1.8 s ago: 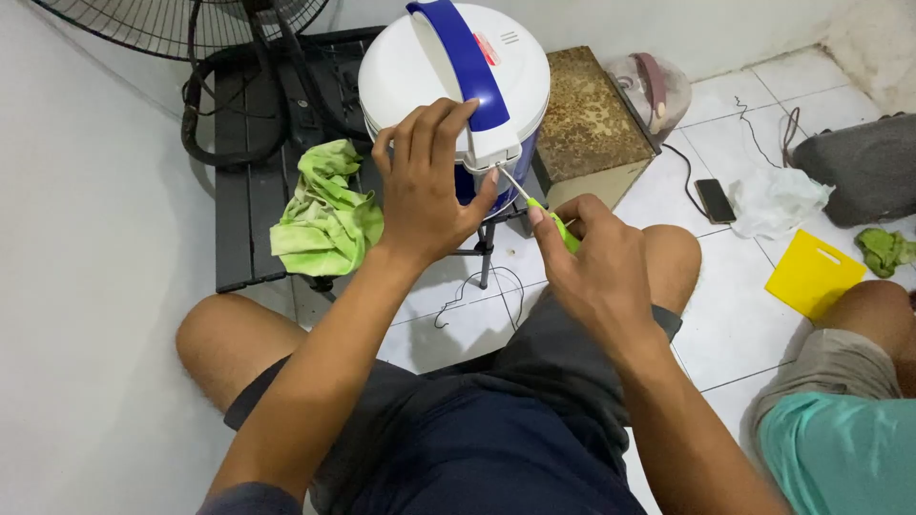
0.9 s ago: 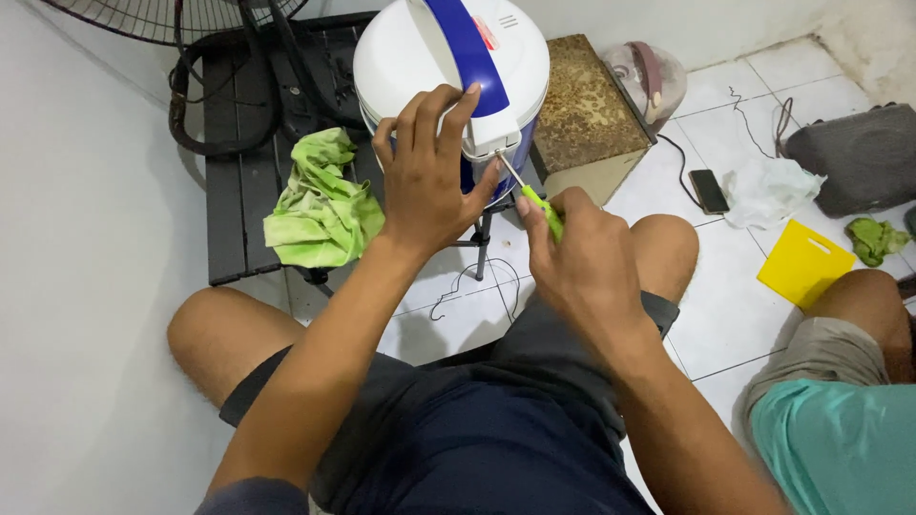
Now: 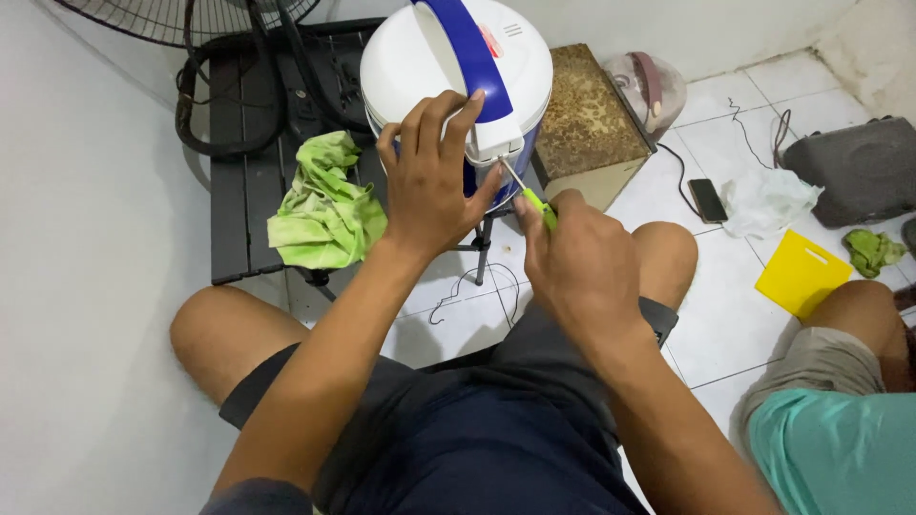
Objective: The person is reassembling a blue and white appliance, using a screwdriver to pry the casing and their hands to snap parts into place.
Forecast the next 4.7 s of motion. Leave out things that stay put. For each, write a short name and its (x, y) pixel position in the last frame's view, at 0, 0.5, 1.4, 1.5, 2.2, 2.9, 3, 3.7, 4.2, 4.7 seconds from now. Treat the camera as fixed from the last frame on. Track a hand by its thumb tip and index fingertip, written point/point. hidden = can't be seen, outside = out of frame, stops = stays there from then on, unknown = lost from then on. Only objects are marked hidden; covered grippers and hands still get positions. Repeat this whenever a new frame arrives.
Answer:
left hand: (499, 162)/(477, 95) (504, 165)/(480, 97) (523, 189)/(533, 196) (524, 192)/(530, 199) (490, 103)/(473, 87) (489, 100)/(470, 88) stops
right hand: (527, 206)/(558, 228) (518, 216)/(558, 195) (527, 228)/(543, 228) (529, 229)/(542, 232) (541, 214)/(553, 224) (547, 187)/(543, 213) (530, 212)/(551, 183) (538, 191)/(527, 202) (529, 224)/(520, 181) (538, 227)/(536, 181)

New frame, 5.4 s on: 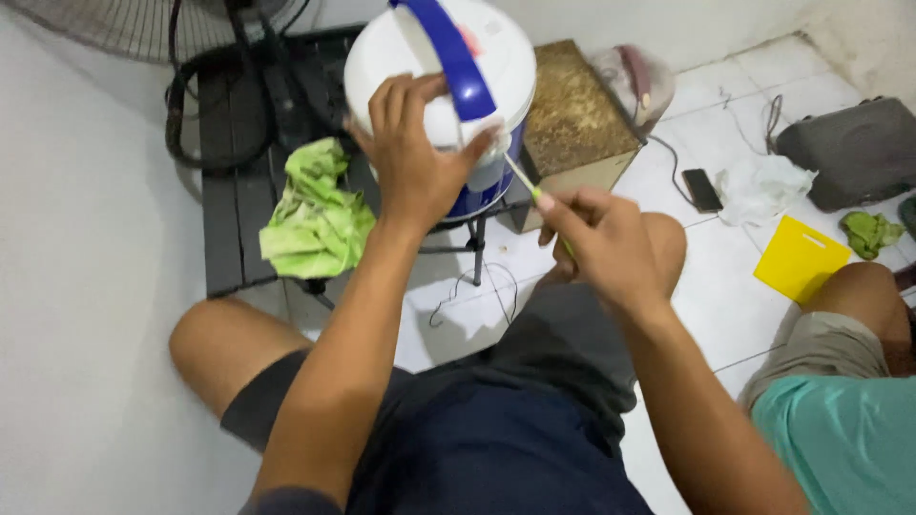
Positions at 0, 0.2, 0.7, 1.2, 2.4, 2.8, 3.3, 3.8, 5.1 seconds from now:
blue and white rice cooker: (442, 100) (446, 98) (452, 101) (448, 103) (447, 96) (448, 97) (448, 101) (461, 95) (480, 105)
green-handled screwdriver: (544, 205) (533, 236) (505, 248) (501, 245) (500, 248) (498, 243) (503, 243) (504, 236) (517, 242)
left hand: (505, 136)/(448, 87) (512, 144)/(451, 79) (495, 151)/(447, 77) (504, 164)/(440, 80) (526, 152)/(443, 76) (506, 144)/(444, 76) (506, 143)/(442, 73) (513, 138)/(456, 69) (500, 27)/outside
right hand: (545, 205)/(542, 225) (535, 235)/(528, 237) (501, 255)/(496, 247) (502, 250)/(494, 242) (502, 233)/(491, 216) (495, 237)/(491, 222) (496, 244)/(493, 216) (504, 245)/(496, 226) (519, 239)/(506, 219)

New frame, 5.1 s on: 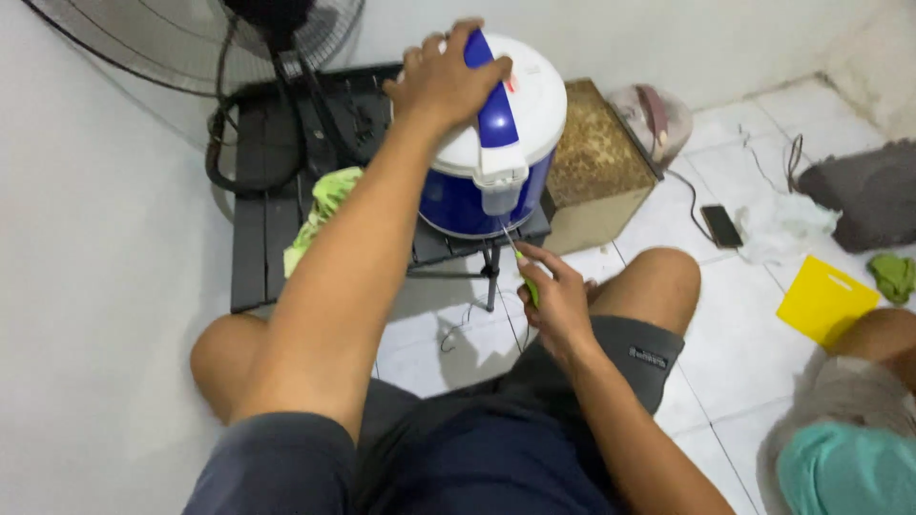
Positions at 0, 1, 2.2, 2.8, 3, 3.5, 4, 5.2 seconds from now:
blue and white rice cooker: (488, 137) (481, 143) (479, 136) (469, 137) (469, 135) (474, 132) (470, 120) (394, 161)
green-handled screwdriver: (524, 267) (523, 263) (523, 262) (518, 263) (517, 265) (521, 264) (540, 239) (495, 235)
left hand: (504, 67)/(476, 21) (505, 68)/(474, 33) (513, 139)/(464, 97) (490, 225)/(397, 187) (490, 225)/(399, 185) (529, 122)/(486, 130) (406, 97)/(423, 114) (391, 188)/(356, 154)
right hand: (525, 264)/(513, 245) (518, 263)/(512, 247) (522, 264)/(516, 250) (515, 261)/(510, 254) (521, 258)/(507, 257) (522, 262)/(506, 257) (538, 247)/(530, 240) (493, 243)/(488, 232)

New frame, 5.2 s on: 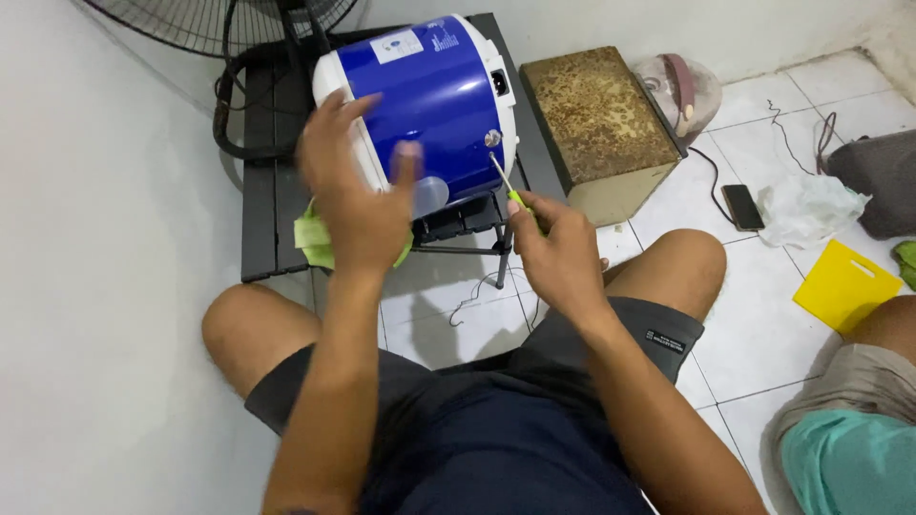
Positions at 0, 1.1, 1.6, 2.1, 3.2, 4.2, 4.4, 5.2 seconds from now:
green-handled screwdriver: (520, 203) (542, 181) (542, 185) (548, 173) (536, 177) (530, 189) (530, 192) (528, 203)
left hand: (412, 144)/(378, 104) (493, 104)/(453, 10) (500, 95)/(466, 4) (486, 87)/(457, 31) (472, 112)/(452, 51) (488, 113)/(444, 73) (484, 126)/(453, 58) (475, 156)/(456, 62)
right hand: (516, 211)/(512, 200) (538, 197)/(543, 181) (535, 198)/(538, 182) (545, 184)/(543, 168) (533, 190)/(532, 166) (528, 204)/(527, 187) (527, 205)/(528, 188) (521, 215)/(523, 200)

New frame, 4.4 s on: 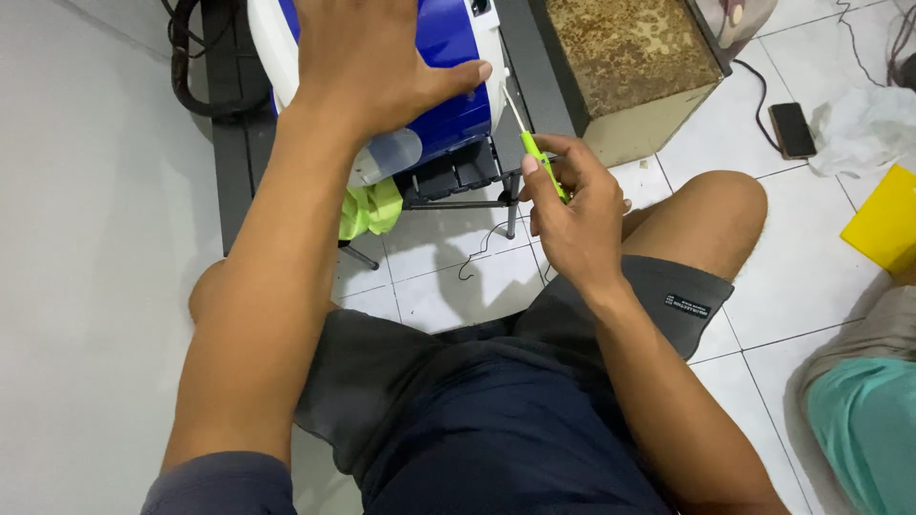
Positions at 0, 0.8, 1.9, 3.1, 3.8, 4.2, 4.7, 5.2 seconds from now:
blue and white rice cooker: (379, 60) (384, 70) (384, 60) (384, 57) (385, 52) (393, 54) (398, 46) (394, 46)
green-handled screwdriver: (534, 149) (532, 161) (524, 148) (531, 147) (542, 145) (546, 134) (547, 105) (543, 107)
left hand: (477, 67)/outside (468, 105)/outside (462, 96)/(423, 8) (473, 77)/outside (478, 64)/outside (506, 15)/outside (517, 9)/outside outside
right hand: (529, 165)/(531, 143) (524, 178)/(526, 158) (518, 163)/(517, 136) (537, 155)/(522, 138) (552, 131)/(529, 130) (547, 126)/(526, 102) (539, 119)/(530, 91) (532, 119)/(526, 90)

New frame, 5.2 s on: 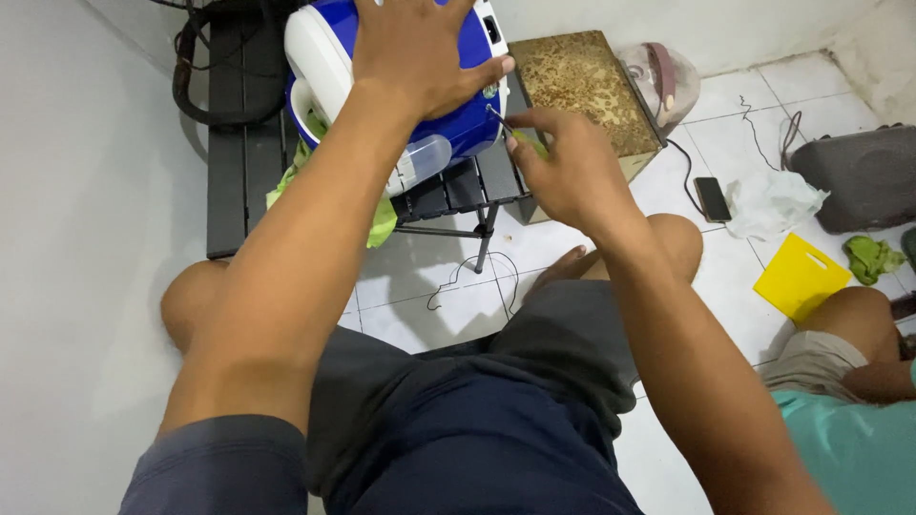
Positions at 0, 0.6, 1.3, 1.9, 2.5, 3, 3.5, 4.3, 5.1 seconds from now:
green-handled screwdriver: (527, 139) (528, 127) (530, 130) (530, 132) (534, 127) (528, 127) (551, 143) (536, 133) (524, 131)
left hand: (506, 56)/outside (505, 53)/(458, 21) (511, 63)/(452, 20) (509, 55)/(452, 15) (508, 64)/(451, 16) (509, 63)/(455, 16) (513, 60)/(458, 19) (487, 87)/(448, 35) (488, 78)/(450, 29)
right hand: (518, 147)/(512, 126) (528, 133)/(511, 109) (523, 136)/(518, 119) (522, 134)/(521, 118) (517, 132)/(499, 116) (521, 134)/(507, 118) (528, 111)/(505, 89) (521, 134)/(495, 111) (524, 141)/(504, 108)

